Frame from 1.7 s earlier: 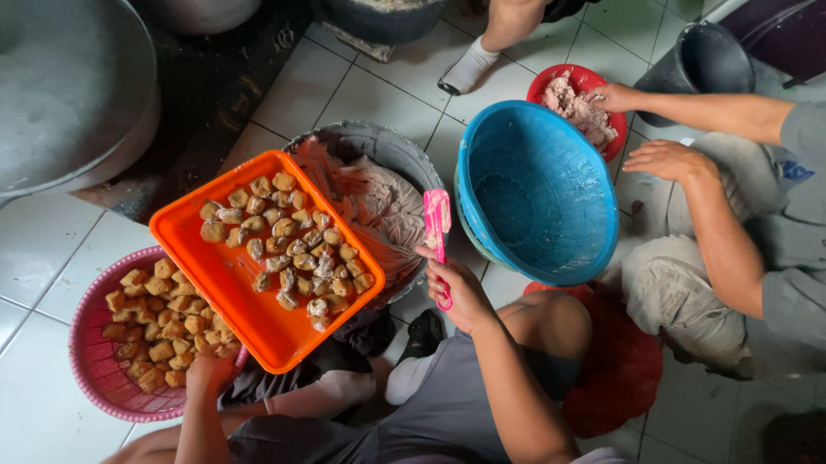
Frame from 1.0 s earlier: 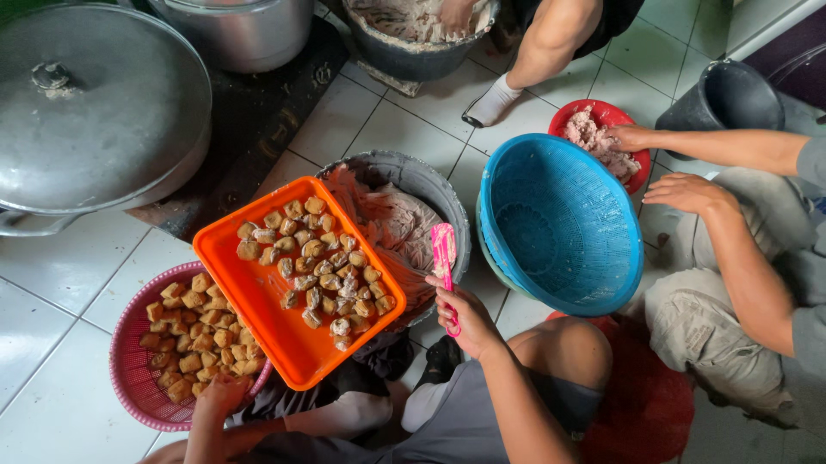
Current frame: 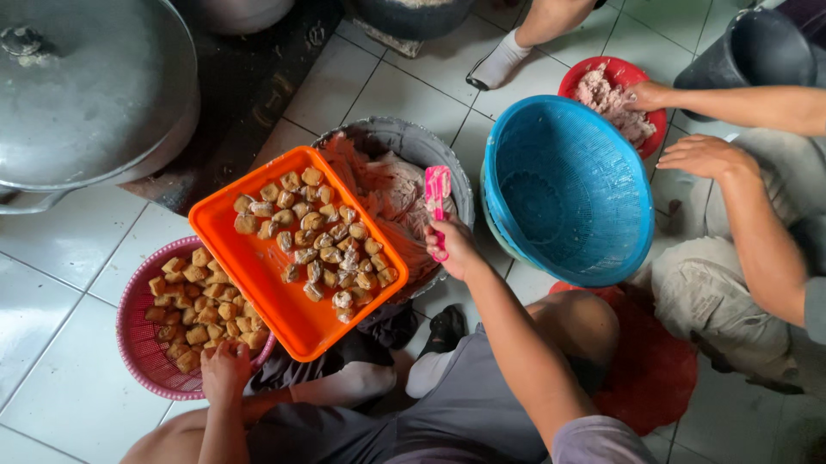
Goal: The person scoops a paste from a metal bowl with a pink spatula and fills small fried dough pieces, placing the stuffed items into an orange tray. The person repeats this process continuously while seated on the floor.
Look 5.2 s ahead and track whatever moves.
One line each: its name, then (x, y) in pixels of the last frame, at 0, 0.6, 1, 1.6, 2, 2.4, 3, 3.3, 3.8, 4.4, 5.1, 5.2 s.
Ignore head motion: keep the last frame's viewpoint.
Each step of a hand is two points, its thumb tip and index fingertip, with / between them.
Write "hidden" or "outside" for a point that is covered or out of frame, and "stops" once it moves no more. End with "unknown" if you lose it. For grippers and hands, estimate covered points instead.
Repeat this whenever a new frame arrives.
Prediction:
pink spatula: (438, 206) (392, 190) (389, 188) (385, 184) (383, 246) (396, 243) (381, 253) (409, 257) (397, 270) (415, 249) stops
fried dough piece: hidden hidden hidden (229, 346) (374, 289) (378, 282) (355, 264) (363, 261) (344, 264) (262, 266) hidden hidden
left hand: (242, 342)/(233, 341) (238, 353)/(231, 346) (250, 352)/(244, 348) (230, 339)/(222, 337) (378, 289)/(373, 283) (362, 283)/(370, 286) (358, 273)/(349, 252) (370, 278)/(351, 251) (352, 271)/(347, 256) (268, 269)/(250, 264) (264, 353)/(241, 356) (264, 365)/(247, 361)
right hand: (431, 222)/(432, 218) (401, 201)/(404, 197) (380, 197)/(386, 197) (398, 202)/(390, 205) (376, 291)/(382, 281) (389, 279)/(387, 283) (407, 272)/(397, 265) (422, 269)/(422, 257) (419, 284)/(412, 281) (429, 262)/(409, 278) stops

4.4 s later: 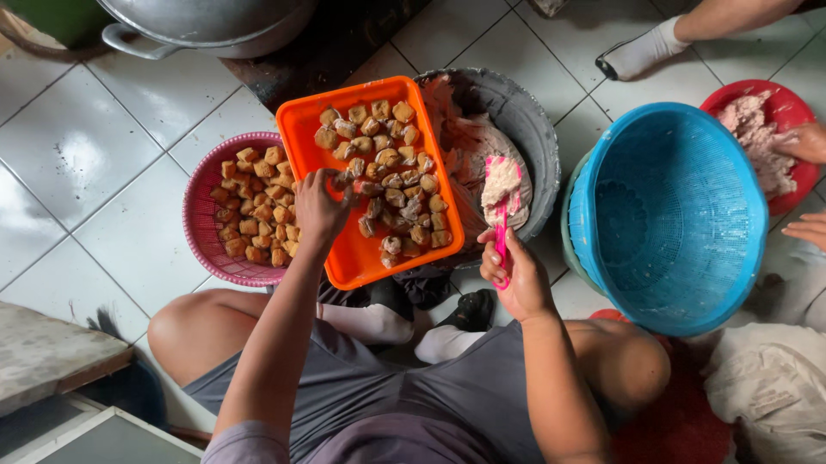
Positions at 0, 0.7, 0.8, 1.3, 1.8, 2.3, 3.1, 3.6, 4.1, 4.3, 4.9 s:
pink spatula: (501, 213) (494, 210) (494, 212) (493, 210) (494, 216) (503, 210) (486, 214) (507, 213) (472, 216) (446, 231) (503, 219)
fried dough piece: hidden hidden hidden hidden (451, 235) (460, 244) (455, 210) (427, 195) (429, 202) (427, 193) (361, 186)
left hand: (346, 186)/(332, 175) (317, 264)/(296, 258) (314, 274)/(300, 265) (283, 237)/(272, 237) (454, 235)/(453, 232) (454, 235)/(461, 239) (462, 233)/(449, 187) (434, 209)/(428, 183) (427, 215)/(420, 191) (434, 213)/(424, 189) (375, 197)/(369, 175)
right hand: (511, 231)/(483, 240) (509, 226)/(481, 242) (508, 225)/(479, 240) (496, 232)/(481, 242) (455, 254)/(468, 241) (479, 239)/(476, 241) (496, 234)/(488, 228) (513, 232)/(512, 221) (496, 245)/(488, 244) (472, 250)/(463, 264) (513, 235)/(491, 236)

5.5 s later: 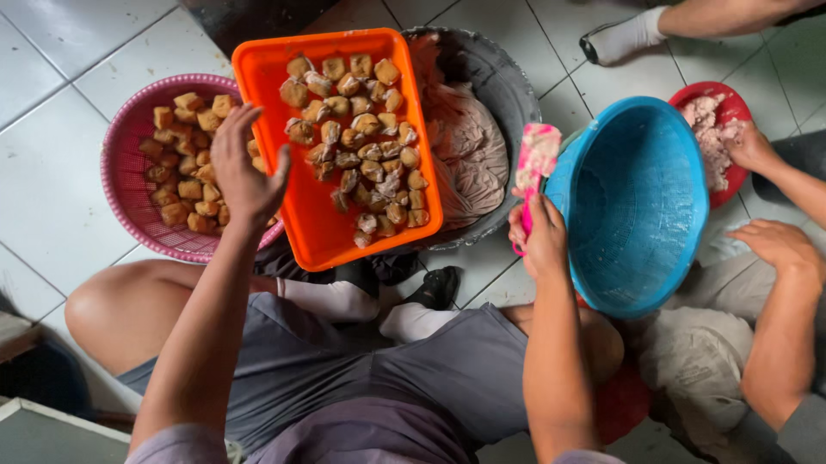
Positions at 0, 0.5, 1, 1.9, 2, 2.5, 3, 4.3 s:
pink spatula: (530, 184) (473, 130) (454, 144) (467, 187) (467, 189) (473, 194) (481, 191) (457, 200)
fried dough piece: hidden hidden hidden (427, 212) (430, 215) (428, 217) (423, 208) (390, 163)
left hand: (279, 149)/(252, 117) (269, 217)/(241, 202) (289, 231)/(277, 226) (407, 214)/(415, 191) (423, 216)/(431, 192) (410, 206)/(417, 208) (415, 197)/(420, 197) (401, 179)/(397, 155)
right hand: (535, 196)/(518, 196) (486, 135)/(484, 142) (454, 146)/(452, 150) (440, 222)/(438, 209) (437, 226)/(435, 215) (439, 221)/(440, 226) (450, 220)/(450, 224) (482, 228)/(488, 220)

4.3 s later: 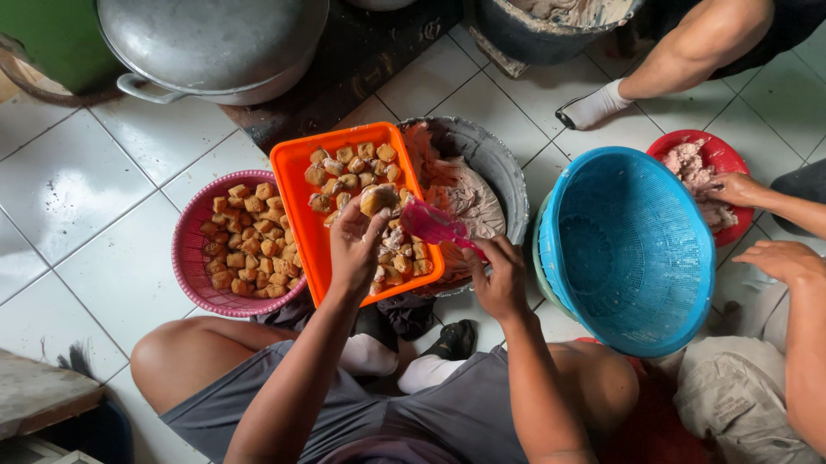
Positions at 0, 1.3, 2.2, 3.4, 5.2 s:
pink spatula: (443, 231) (498, 209) (488, 208) (490, 207) (488, 261)
fried dough piece: (378, 200) (325, 178) stops
left hand: (391, 215)/(387, 198) (314, 195)/(292, 177) (288, 281)/(271, 274) (282, 258)/(279, 239) (299, 247)/(296, 226)
right hand: (467, 250)/(472, 245) (504, 225)/(483, 234) (495, 223)/(481, 221) (491, 216)/(494, 211) outside

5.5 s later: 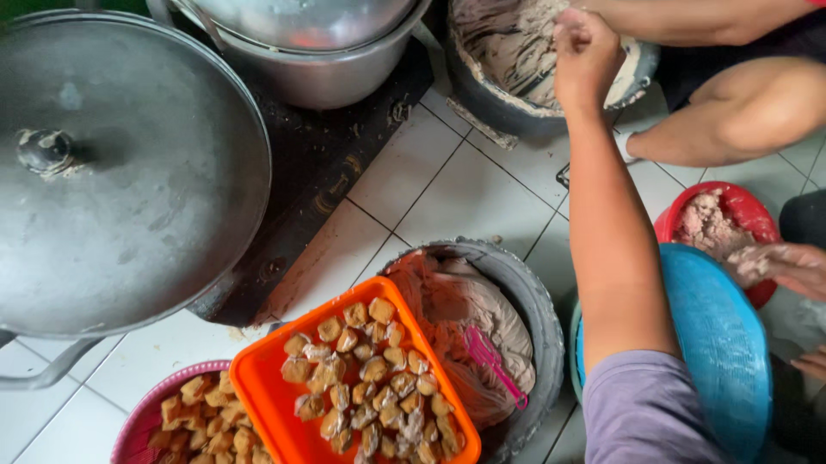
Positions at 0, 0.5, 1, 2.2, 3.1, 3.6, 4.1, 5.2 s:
pink spatula: (493, 365) (467, 320) (468, 311) (444, 281) (532, 443) outside outside (488, 453)
left hand: (264, 439)/(259, 395) outside outside outside outside outside outside (315, 440)/(289, 424)
right hand: (558, 30)/(567, 15) (464, 359)/(480, 353) (489, 340)/(489, 324) (458, 299)/(446, 302) outside outside outside outside

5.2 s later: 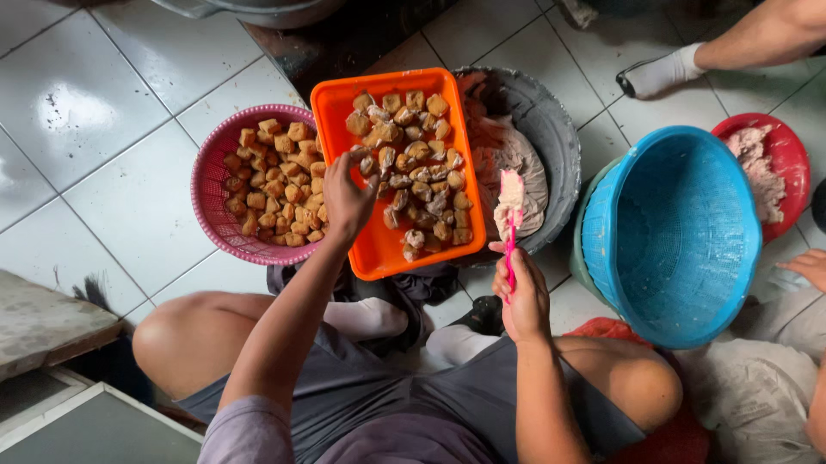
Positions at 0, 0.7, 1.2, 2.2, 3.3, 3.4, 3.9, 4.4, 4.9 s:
pink spatula: (510, 226) (535, 222) (528, 231) (508, 207) (513, 228) (511, 222) (497, 236) (510, 235) (555, 211)
fried dough piece: (357, 153) (346, 124) stops
fried dough piece: hidden hidden hidden (459, 231) (471, 207) (456, 191) (450, 214) (410, 202) hidden
left hand: (376, 176)/(362, 155) (293, 213)/(283, 202) (299, 229)/(287, 223) (461, 232)/(461, 217) (477, 226)/(476, 192) (473, 214)/(466, 184) (455, 215)/(454, 197) (420, 205)/(411, 189) (315, 136)/(305, 126)
right hand: (517, 251)/(495, 246) (543, 243)/(514, 238) (529, 255)/(511, 252) (477, 228)/(473, 226) (518, 246)/(518, 238) (524, 246)/(526, 237) (511, 266)/(502, 257) (515, 247)/(485, 253) (557, 224)/(539, 217)

